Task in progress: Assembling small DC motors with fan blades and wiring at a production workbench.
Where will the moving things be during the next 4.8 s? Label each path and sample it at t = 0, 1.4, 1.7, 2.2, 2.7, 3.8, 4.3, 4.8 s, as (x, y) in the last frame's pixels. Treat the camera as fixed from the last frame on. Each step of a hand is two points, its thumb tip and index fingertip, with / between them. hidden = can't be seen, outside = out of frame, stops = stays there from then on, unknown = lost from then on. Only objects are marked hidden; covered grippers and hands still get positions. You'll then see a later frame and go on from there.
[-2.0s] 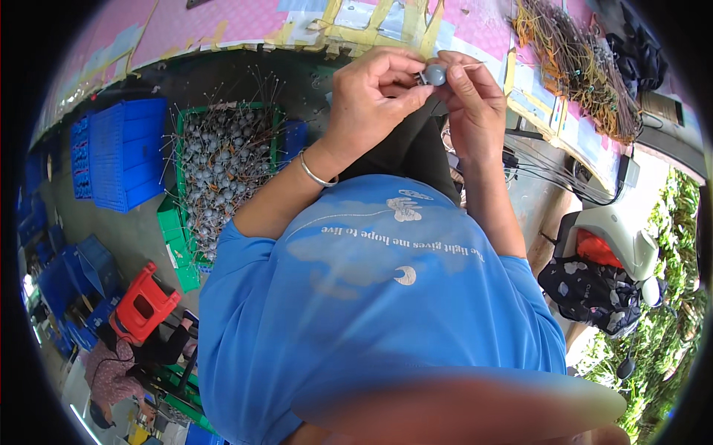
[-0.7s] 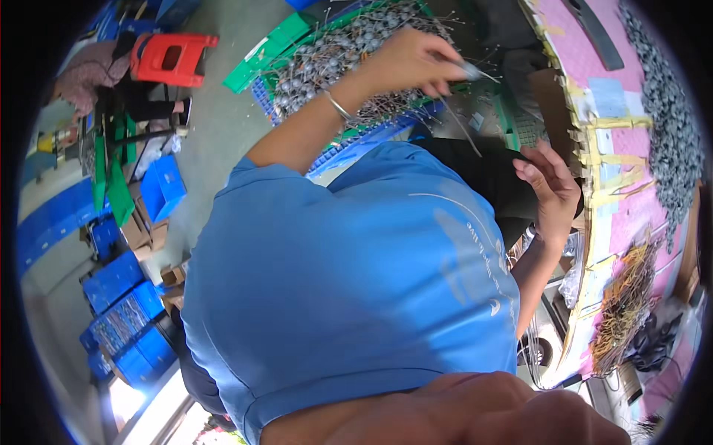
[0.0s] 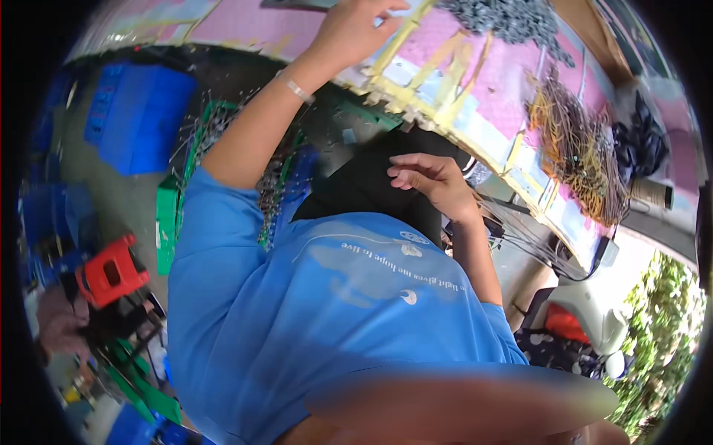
gray plastic motor housing: hidden (452, 129) (449, 154) (451, 175) (448, 149) (439, 170) (371, 187) (395, 162)
thin wire with orange end: hidden hidden hidden (492, 156) (452, 167) (468, 141) (402, 172) (418, 175)
left hand: (397, 18)/(394, 12) (446, 129)/(459, 118) (445, 155)/(458, 144) (451, 178)/(461, 167) (442, 153)/(454, 138) (434, 170)/(444, 157) (367, 202)/(380, 176) (391, 177)/(401, 151)
right hand: (403, 174)/(394, 161) (551, 126)/(555, 122) (554, 124)/(558, 119) (492, 170)/(492, 165) (454, 178)/(455, 168) (455, 148)/(448, 147) (460, 120)/(455, 111) (503, 58)/(503, 55)

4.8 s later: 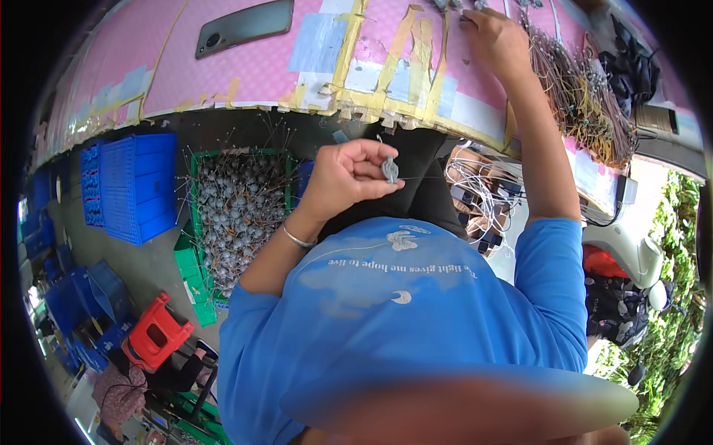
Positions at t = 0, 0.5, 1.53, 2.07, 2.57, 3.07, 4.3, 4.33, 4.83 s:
gray plastic motor housing: (390, 170) (403, 133) (439, 143) (433, 155) (407, 185) (298, 188) hidden hidden hidden
thin wire with orange end: (418, 178) hidden hidden (466, 160) (433, 177) (323, 167) hidden hidden hidden
gray domed plastic cap: hidden (422, 122) (442, 144) (437, 155) (410, 185) (301, 187) hidden hidden hidden
gray plastic motor housing: hidden hidden hidden hidden hidden hidden outside (407, 0) (434, 151)
thin wire with orange end: hidden hidden hidden hidden hidden hidden (499, 111) (501, 112) (450, 147)
left hand: (391, 188)/(394, 157) (410, 152)/(404, 115) (434, 161)/(443, 124) (424, 171)/(422, 148) (406, 200)/(406, 177) (297, 201)/(289, 179) (415, 12)/outside (408, 20)/(416, 4) (433, 163)/(439, 136)
right hand: (471, 22)/(470, 18) (435, 134)/(433, 106) (455, 140)/(435, 122) (445, 165)/(444, 141) (425, 187)/(420, 170) (394, 172)/(382, 148) (491, 128)/(488, 118) (495, 129)/(492, 120) (463, 152)/(451, 139)

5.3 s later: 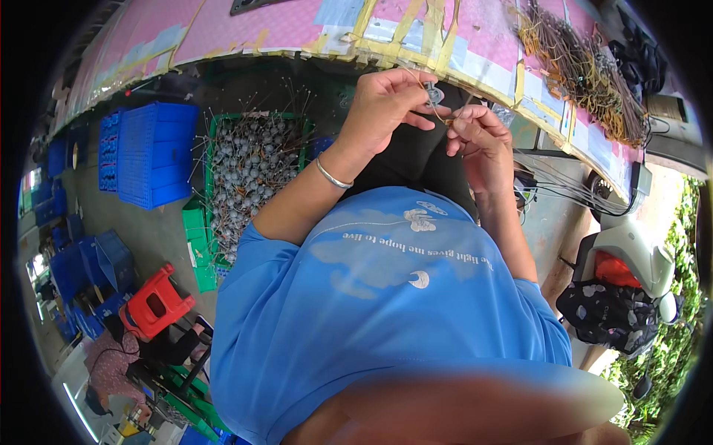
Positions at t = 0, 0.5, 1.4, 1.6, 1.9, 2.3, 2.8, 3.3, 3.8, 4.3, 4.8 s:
gray plastic motor housing: (433, 96) (456, 127) (420, 101) (420, 110) (415, 107) (410, 80) (432, 98) (439, 97) (468, 97) (450, 93) (252, 146)
thin wire with orange end: (444, 121) (459, 99) (449, 134) (447, 131) (439, 133) (439, 94) hidden hidden hidden (469, 87) (268, 132)
gray domed plastic cap: hidden hidden hidden hidden hidden (442, 15) (443, 97) (444, 97) (470, 97) (453, 92) (253, 144)
left hand: (427, 92)/(436, 79) (451, 115)/(462, 110) (420, 117)/(426, 85) (419, 126)/(426, 96) (416, 125)/(420, 95) (415, 98)/(411, 68) (434, 118)/(433, 83) (439, 105)/(443, 87) (459, 112)/(469, 80) (444, 104)/(441, 86) (249, 162)/(239, 147)
right hand: (460, 122)/(458, 115) (467, 101)/(456, 92) (444, 49)/(438, 42) outside outside (450, 24)/(448, 11) (449, 111)/(448, 91) (451, 106)/(450, 91) (482, 90)/(461, 78) (478, 84)/(472, 76) (478, 78)/(470, 67)

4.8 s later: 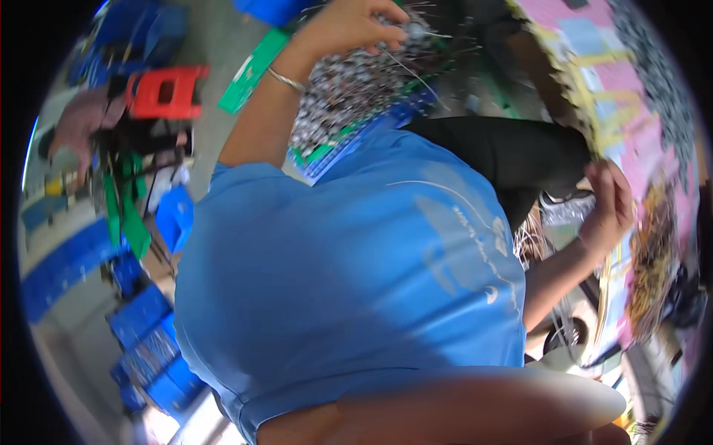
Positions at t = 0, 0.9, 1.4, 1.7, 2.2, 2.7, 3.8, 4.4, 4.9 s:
gray plastic motor housing: hidden hidden (629, 70) (592, 127) (559, 149) (575, 145) (564, 178) (579, 177) (563, 167)
thin wire with orange end: hidden hidden hidden hidden (645, 165) (568, 167) (581, 178) (561, 245) (563, 202)
left hand: (400, 38)/(399, 21) (633, 65)/(628, 55) (630, 78)/(630, 72) (594, 135)/(601, 130) (559, 153)/(569, 147) (570, 148)/(585, 139) (570, 169)/(574, 174) (567, 184)/(590, 171) (554, 174)/(570, 162)
right hand: (606, 173)/(608, 161) (649, 219)/(655, 219) (636, 203)/(643, 203) (635, 195)/(639, 191) (629, 163)/(634, 159) (572, 175)/(582, 170) (592, 182)/(586, 173) (601, 178)/(592, 168) (661, 156)/(662, 157)

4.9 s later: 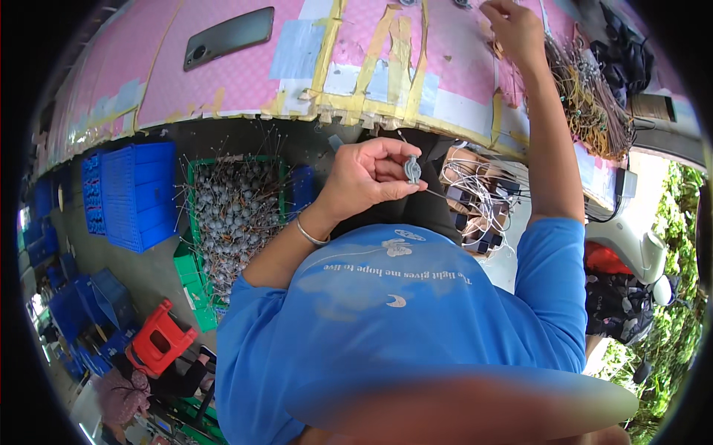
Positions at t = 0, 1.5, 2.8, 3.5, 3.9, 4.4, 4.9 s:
gray plastic motor housing: (412, 170) (390, 154) (413, 189) (230, 213) hidden hidden hidden
thin wire with orange end: (441, 196) hidden (443, 191) (241, 192) hidden hidden hidden
gray domed plastic cap: hidden (397, 153) (417, 188) (232, 210) hidden hidden hidden
thin wire with orange end: hidden hidden hidden hidden hidden (498, 94) (492, 126)
left hand: (411, 187)/(415, 155) (393, 168)/(393, 145) (406, 203)/(408, 179) (232, 225)/(223, 212) (249, 150)/(228, 130) outside (384, 21)/(383, 9)
right hand: (480, 11)/(482, 8) (406, 164)/(404, 146) (428, 195)/(424, 173) (413, 156)/(405, 133) (507, 97)/(516, 94) (508, 108)/(497, 105) (475, 137)/(470, 133)

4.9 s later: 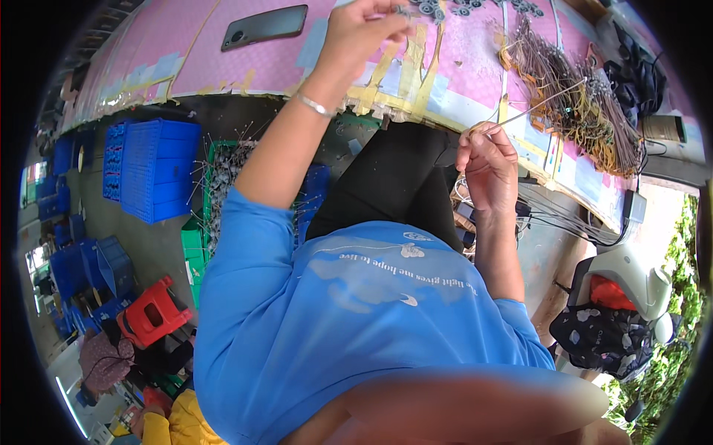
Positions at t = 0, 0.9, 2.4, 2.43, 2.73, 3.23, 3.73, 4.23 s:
gray plastic motor housing: (403, 11) (408, 139) (400, 156) (404, 158) (400, 156) (389, 136) (397, 152) (413, 149)
thin wire with orange end: (496, 126) (417, 164) (425, 186) (429, 180) (425, 170) (417, 148) hidden hidden
gray domed plastic cap: hidden hidden hidden hidden hidden (450, 28) (406, 153) (417, 147)
left hand: (404, 25)/(404, 15) (401, 135)/(412, 122) (404, 174)/(410, 140) (404, 174)/(410, 141) (399, 173)/(405, 143) (395, 154)/(392, 123) (399, 169)/(398, 134) (407, 162)/(414, 132)
right hand: (480, 135)/(475, 132) (428, 168)/(429, 163) (458, 51)/(456, 42) (473, 30)/(471, 22) (464, 5)/(459, 2) (451, 32)/(458, 19) (416, 165)/(413, 145) (432, 156)/(426, 141)

